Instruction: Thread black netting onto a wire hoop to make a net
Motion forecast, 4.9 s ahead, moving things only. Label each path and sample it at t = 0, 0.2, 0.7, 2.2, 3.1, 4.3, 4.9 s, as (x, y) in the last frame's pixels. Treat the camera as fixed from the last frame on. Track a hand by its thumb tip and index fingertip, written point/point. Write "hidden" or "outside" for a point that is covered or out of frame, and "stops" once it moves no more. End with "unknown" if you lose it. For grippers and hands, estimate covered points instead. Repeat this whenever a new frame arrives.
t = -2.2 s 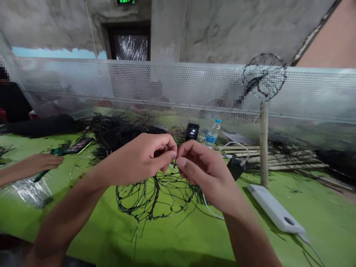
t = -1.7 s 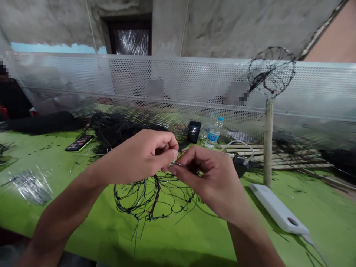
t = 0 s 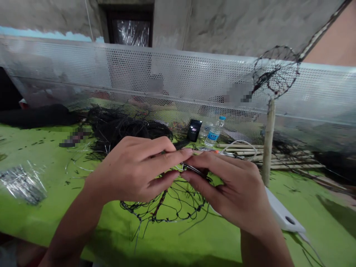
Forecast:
wire hoop with black netting: (166, 196) (166, 196) (164, 196) (173, 198) (168, 194) (168, 190) (166, 189)
left hand: (177, 169)/(190, 152) (175, 165)/(188, 151) (176, 161)/(186, 151) (179, 158)/(187, 153) (179, 157)/(182, 152) (179, 157)/(179, 161) (174, 153)/(175, 154)
right hand: (183, 171)/(183, 170) (185, 170)/(182, 170) (181, 166)/(183, 172) (187, 160)/(183, 165) (186, 156)/(185, 159) stops

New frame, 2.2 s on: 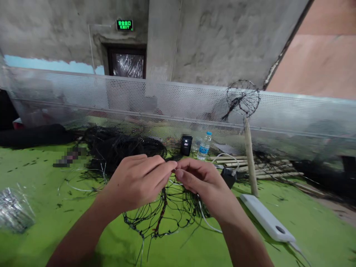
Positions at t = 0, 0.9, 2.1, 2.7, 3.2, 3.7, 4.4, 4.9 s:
wire hoop with black netting: (164, 205) (161, 202) (160, 199) (159, 198) (159, 196) (160, 197) (162, 209) (168, 210)
left hand: (168, 171)/(174, 166) (169, 170)/(171, 165) (168, 170)/(169, 174) (164, 167)/(165, 168) (164, 167)/(169, 168) (169, 168)/(168, 166) (170, 163)/(168, 163) unknown
right hand: (174, 172)/(172, 177) (174, 169)/(173, 172) (174, 170)/(174, 173) (173, 169)/(172, 172) (173, 166)/(172, 172) (174, 169)/(173, 175) (170, 164)/(170, 166) (165, 178)/(165, 178)

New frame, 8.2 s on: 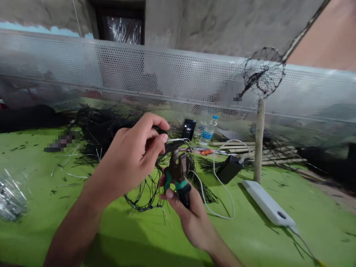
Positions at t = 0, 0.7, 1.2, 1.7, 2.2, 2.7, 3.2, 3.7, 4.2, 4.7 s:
wire hoop with black netting: (156, 177) (166, 175) (175, 182) (181, 189) (179, 188) (181, 182) (186, 183) (188, 183) (186, 180) (159, 153)
green and black pliers: (177, 177) (181, 177) (189, 181) (197, 193) (201, 195) (206, 189) (206, 192) (207, 192) (215, 199) (211, 219)
left hand: (166, 137)/(167, 133) (171, 150)/(174, 146) (179, 157)/(180, 156) (181, 169)/(192, 167) (185, 167)/(195, 169) (192, 166)/(188, 182) (195, 168)/(194, 174) (196, 169)/(193, 178) (193, 176)/(199, 169) (170, 176)/(184, 182)
right hand: (166, 190)/(162, 178) (168, 183)/(167, 173) (172, 183)/(172, 167) (174, 187)/(177, 171) (177, 187)/(176, 177) (180, 185)/(179, 178) (178, 186)/(176, 167) (178, 186)/(176, 167) (183, 189)/(178, 173) (203, 233)/(190, 205)

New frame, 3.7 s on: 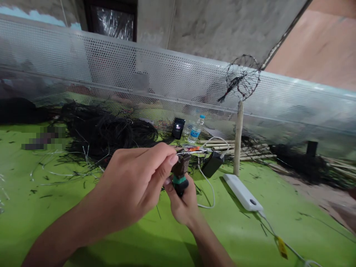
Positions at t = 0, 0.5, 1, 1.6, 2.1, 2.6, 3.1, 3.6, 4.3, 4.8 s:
wire hoop with black netting: (167, 171) (165, 168) (143, 145) (140, 144) (133, 142) (133, 143) (134, 149) (145, 154) (141, 149) (140, 148)
green and black pliers: (180, 176) (183, 179) (185, 199) (178, 198) (173, 196) (169, 196) (167, 194) (170, 179) stops
left hand: (173, 158)/(172, 167) (170, 164)/(176, 158) (151, 166)/(163, 170) (149, 176)/(169, 178) (141, 170)/(160, 171) (144, 172)/(158, 170) (148, 173)/(151, 166) (156, 167)/(158, 153) (155, 169)/(158, 157) (151, 165)/(155, 157)
right hand: (163, 178)/(162, 161) (166, 180)/(163, 166) (182, 216)/(173, 195) (170, 218)/(166, 195) (166, 214)/(162, 194) (160, 213)/(157, 192) (155, 203)/(151, 197) (153, 187)/(150, 178) (151, 188)/(148, 174) (152, 187)/(150, 173)

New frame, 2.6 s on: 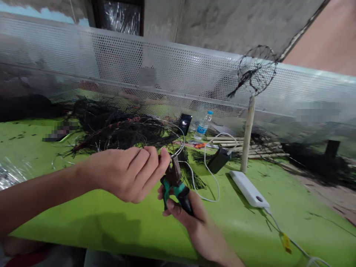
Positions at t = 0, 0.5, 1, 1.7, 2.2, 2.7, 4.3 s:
wire hoop with black netting: (144, 136) (145, 141) (157, 145) (153, 141) (152, 140) (149, 137) (156, 148)
green and black pliers: (176, 187) (174, 184) (178, 171) (178, 173) (177, 173) (177, 172) hidden
left hand: (154, 163)/(167, 162) (158, 164)/(161, 158) (167, 157)/(169, 145) (165, 159)/(168, 149) (161, 156)/(165, 148) (166, 153)/(166, 143) (167, 162)/(168, 156)
right hand: (167, 200)/(164, 183) (163, 192)/(159, 186) (161, 177)/(159, 169) (160, 178)/(156, 166) (160, 177)/(158, 165) (161, 177)/(157, 169) unknown

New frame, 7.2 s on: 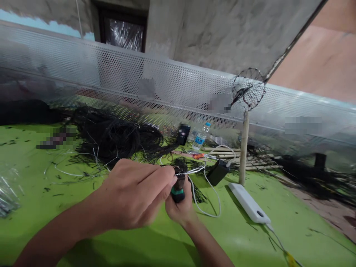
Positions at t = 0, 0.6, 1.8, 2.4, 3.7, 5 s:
wire hoop with black netting: (164, 171) (157, 161) (156, 155) (145, 145) (149, 140) (137, 146)
green and black pliers: (179, 188) (175, 181) (178, 185) (177, 187) (174, 186) (171, 174)
left hand: (167, 177)/(160, 193) (172, 173)/(163, 170) (161, 174)/(165, 165) (161, 165)/(161, 155) (160, 166)/(160, 160) (157, 151)/(157, 145)
right hand: (163, 187)/(163, 174) (162, 179)/(162, 164) (166, 187)/(165, 183) (160, 196)/(159, 184) (157, 193)/(159, 180) (161, 192)/(159, 180)

